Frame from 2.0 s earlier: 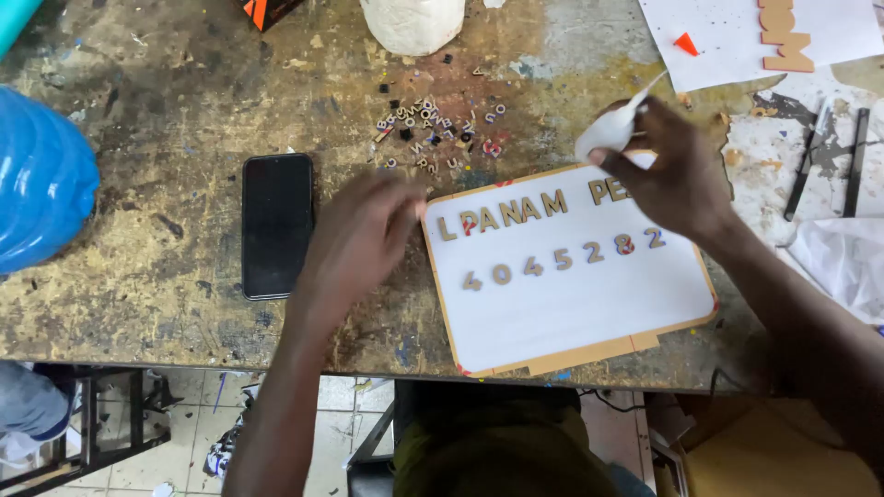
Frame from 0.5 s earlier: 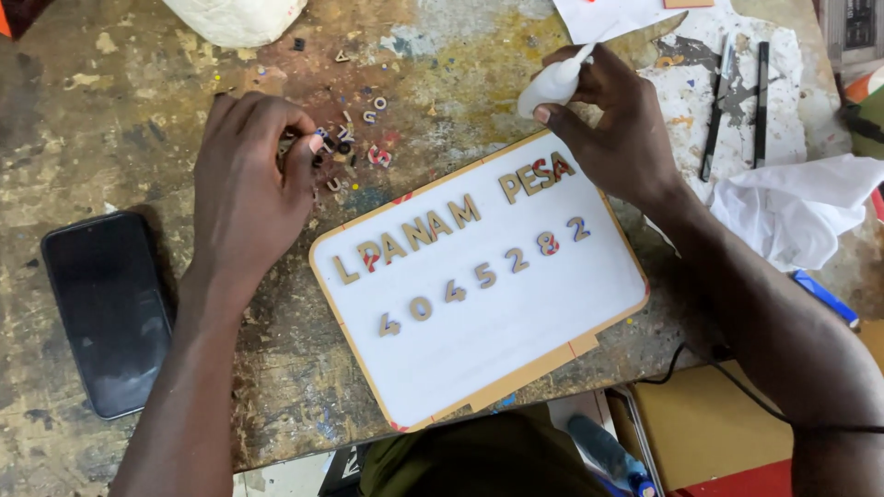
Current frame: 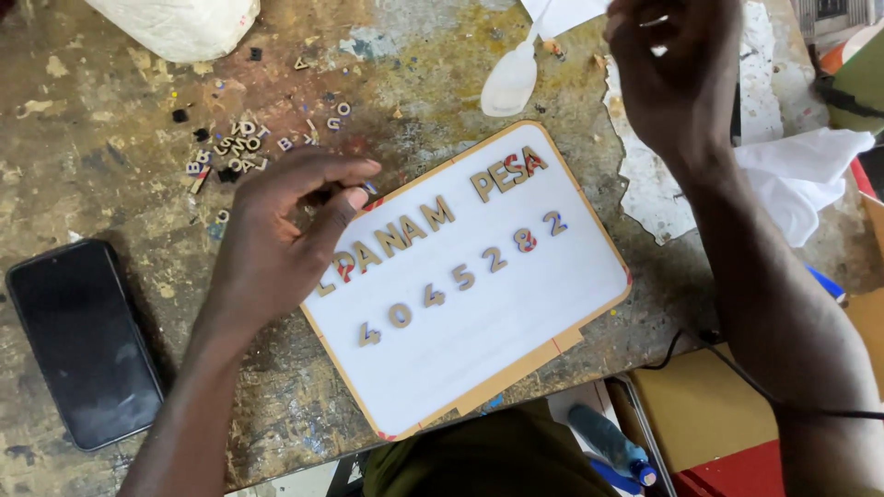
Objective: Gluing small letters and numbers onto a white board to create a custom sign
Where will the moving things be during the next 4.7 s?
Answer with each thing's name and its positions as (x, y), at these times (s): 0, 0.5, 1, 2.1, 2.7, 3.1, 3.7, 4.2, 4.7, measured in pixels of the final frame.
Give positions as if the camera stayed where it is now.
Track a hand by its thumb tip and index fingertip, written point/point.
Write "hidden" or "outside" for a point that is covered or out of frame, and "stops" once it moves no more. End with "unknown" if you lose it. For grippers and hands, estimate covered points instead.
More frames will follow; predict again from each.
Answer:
small letter M: (370, 189) (409, 209) (449, 229) (455, 230) (475, 216) (507, 204) stops
left hand: (354, 192)/(373, 166) (419, 234)/(416, 216) (440, 242)/(436, 229) (451, 256)/(444, 236) (434, 232)/(427, 206) (405, 218)/(405, 205) (402, 221)/(402, 209) (406, 223)/(406, 211) (408, 222)/(409, 213)
right hand: (624, 15)/(622, 17) (471, 213)/(458, 184) (467, 229)/(448, 211) (479, 245)/(471, 237) (489, 219)/(482, 207) (518, 201)/(514, 199) (521, 204)/(515, 202) stops

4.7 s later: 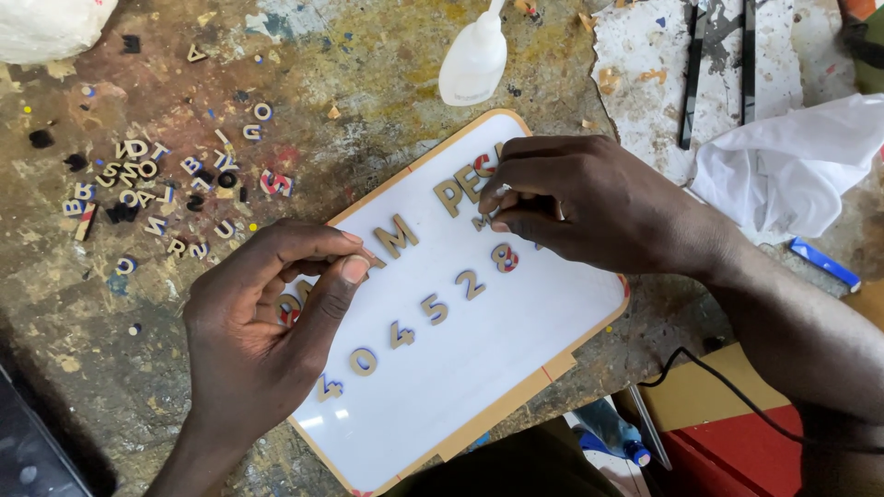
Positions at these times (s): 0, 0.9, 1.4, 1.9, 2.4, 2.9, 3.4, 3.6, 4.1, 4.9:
small letter U: hidden hidden hidden hidden hidden (379, 270) (405, 294) (403, 282) (405, 289) (459, 233)
left hand: (353, 263)/(353, 249) (226, 206)/(219, 193) (152, 201)/(154, 183) (207, 212)/(219, 191) (219, 226)/(226, 215) (360, 275)/(378, 273) (389, 287)/(398, 303) (394, 295)/(409, 269) (389, 291)/(400, 292) (362, 286)/(389, 267)
right hand: (491, 218)/(486, 220) (499, 219)/(475, 209) (493, 221)/(477, 209) (484, 208)/(466, 194) (422, 248)/(406, 235) (423, 292)/(404, 262) (419, 303)/(401, 276) (412, 292)/(399, 265) (437, 291)/(413, 275) (456, 233)/(462, 220)

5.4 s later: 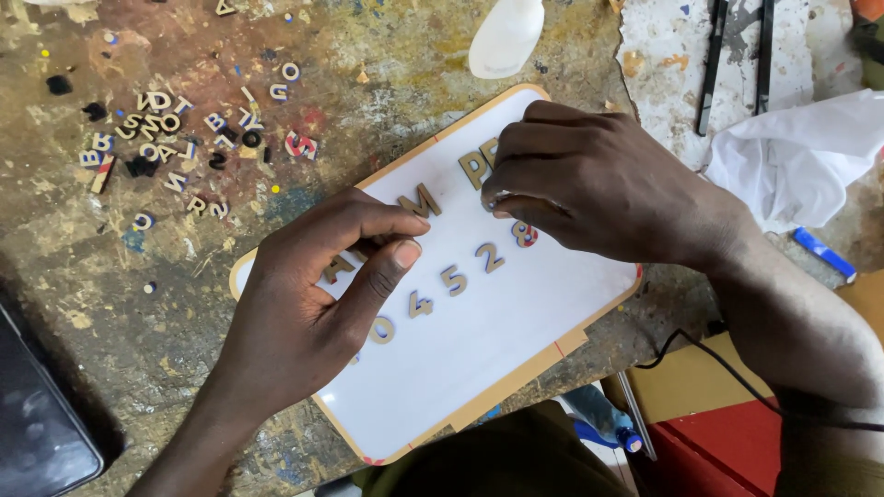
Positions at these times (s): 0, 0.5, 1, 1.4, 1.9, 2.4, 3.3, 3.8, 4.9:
small letter U: (278, 91) (278, 91) (278, 91) (278, 91) (278, 91) (278, 91) hidden hidden (456, 227)
left hand: (406, 246)/(424, 233) (401, 246)/(422, 232) (165, 150)/(184, 128) (239, 166)/(250, 106) (251, 142)/(240, 115) (258, 147)/(261, 145) (262, 120)/(272, 71) (277, 119)/(278, 101) (437, 246)/(453, 235)
right hand: (488, 204)/(490, 197) (490, 203)/(495, 201) (482, 201)/(486, 193) (470, 212)/(467, 203) (467, 221)/(463, 205) (463, 227)/(458, 214) (466, 233)/(464, 219) (471, 220)/(467, 203) (467, 225)/(465, 222)

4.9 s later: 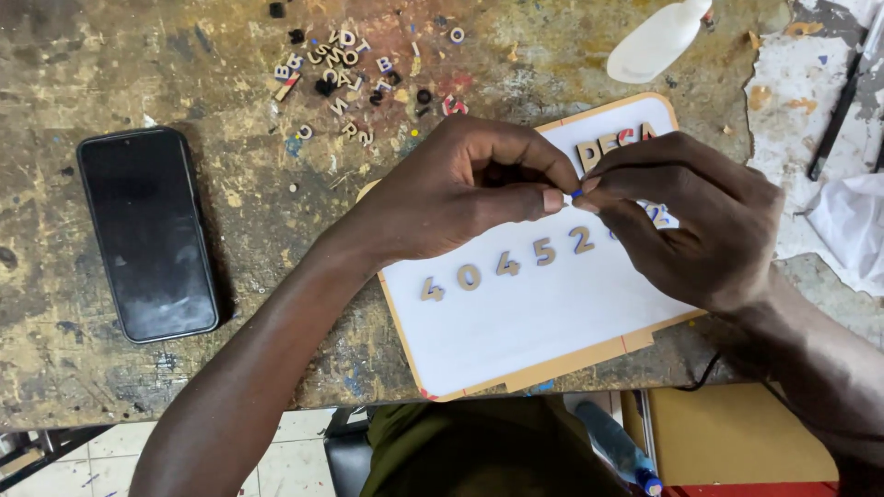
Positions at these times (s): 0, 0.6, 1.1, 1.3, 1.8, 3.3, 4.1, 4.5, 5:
small letter U: (576, 195) (584, 170) (675, 131) (695, 132) hidden (424, 247) stops
small letter Y: hidden hidden hidden hidden hidden hidden (453, 188) (448, 229) (442, 237)
left hand: (561, 203)/(576, 198) (562, 192)/(587, 167) (550, 183)/(568, 168) (536, 170)/(549, 168) (496, 176)/(507, 173) (404, 179)/(431, 179) (449, 192)/(450, 152) (425, 171)/(431, 151) (428, 172)/(432, 165)
right hand: (591, 192)/(591, 189) (601, 176)/(595, 165) (687, 134)/(697, 116) (714, 131)/(713, 118) (572, 231)/(558, 215) (432, 246)/(415, 240) (456, 197)/(447, 180) (451, 238)/(447, 222) (440, 246)/(439, 244)

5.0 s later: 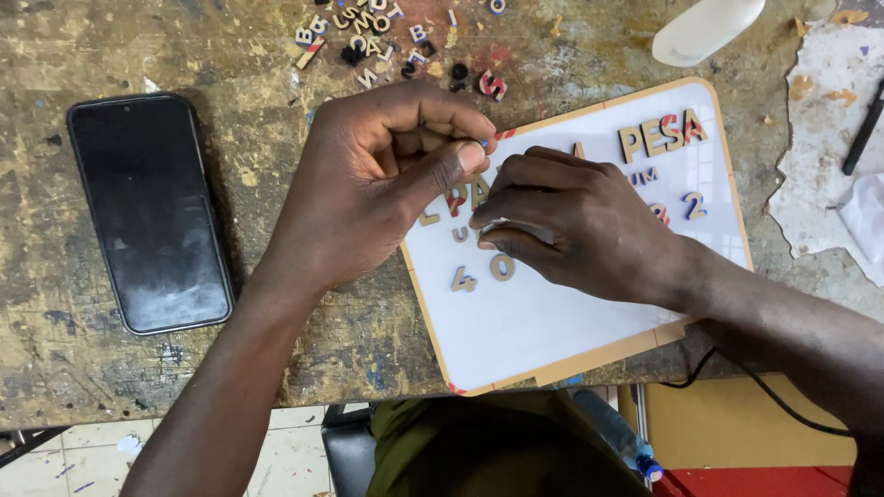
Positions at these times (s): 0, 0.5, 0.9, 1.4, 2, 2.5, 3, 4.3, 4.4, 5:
small letter L: (485, 145) (479, 145) (485, 152) (497, 169) (508, 184) (520, 191) (532, 198) hidden hidden (606, 194)
left hand: (486, 151)/(488, 143) (484, 157)/(488, 135) (488, 169)/(492, 143) (501, 185)/(501, 127) (510, 178)/(511, 122) (530, 186)/(521, 128) (539, 205)/(537, 144) (511, 172)/(515, 145) (511, 168)/(515, 145) (465, 119)/(468, 99)
right hand: (481, 233)/(478, 230) (484, 227)/(474, 226) (482, 222)/(470, 224) (526, 175)/(528, 151) (527, 186)/(524, 174) (548, 190)/(531, 169) (565, 197)/(548, 182) (610, 175)/(638, 183) (613, 174)/(635, 186) (627, 169)/(643, 158)

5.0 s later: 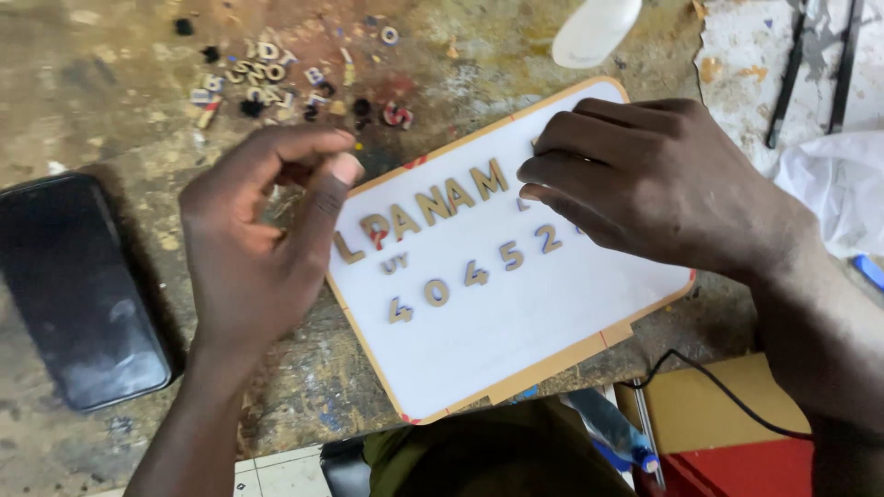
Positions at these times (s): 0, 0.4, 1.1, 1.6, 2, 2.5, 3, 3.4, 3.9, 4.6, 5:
small letter I: (347, 55) (347, 55) hidden hidden (488, 167) (491, 172) (495, 188) (499, 200) (503, 213) (502, 221) (502, 221)
left hand: (343, 164)/(345, 143) (263, 123)/(267, 107) (358, 66)/(348, 76) (486, 175)/(476, 174) (488, 177)/(485, 176) (489, 182)/(498, 169) (457, 147)/(465, 132) (463, 155)/(470, 140) (461, 153)/(469, 138) (277, 84)/(284, 52) (308, 81)/(306, 70)
right hand: (526, 185)/(541, 171) (510, 173)/(515, 164) (510, 165)/(510, 162) (497, 177)/(486, 161) (501, 181)/(499, 168) (494, 171)/(508, 172) (505, 213)/(513, 202) (504, 210)/(515, 204) (507, 205)/(513, 198) (531, 158)/(497, 160) (526, 155)/(497, 162)

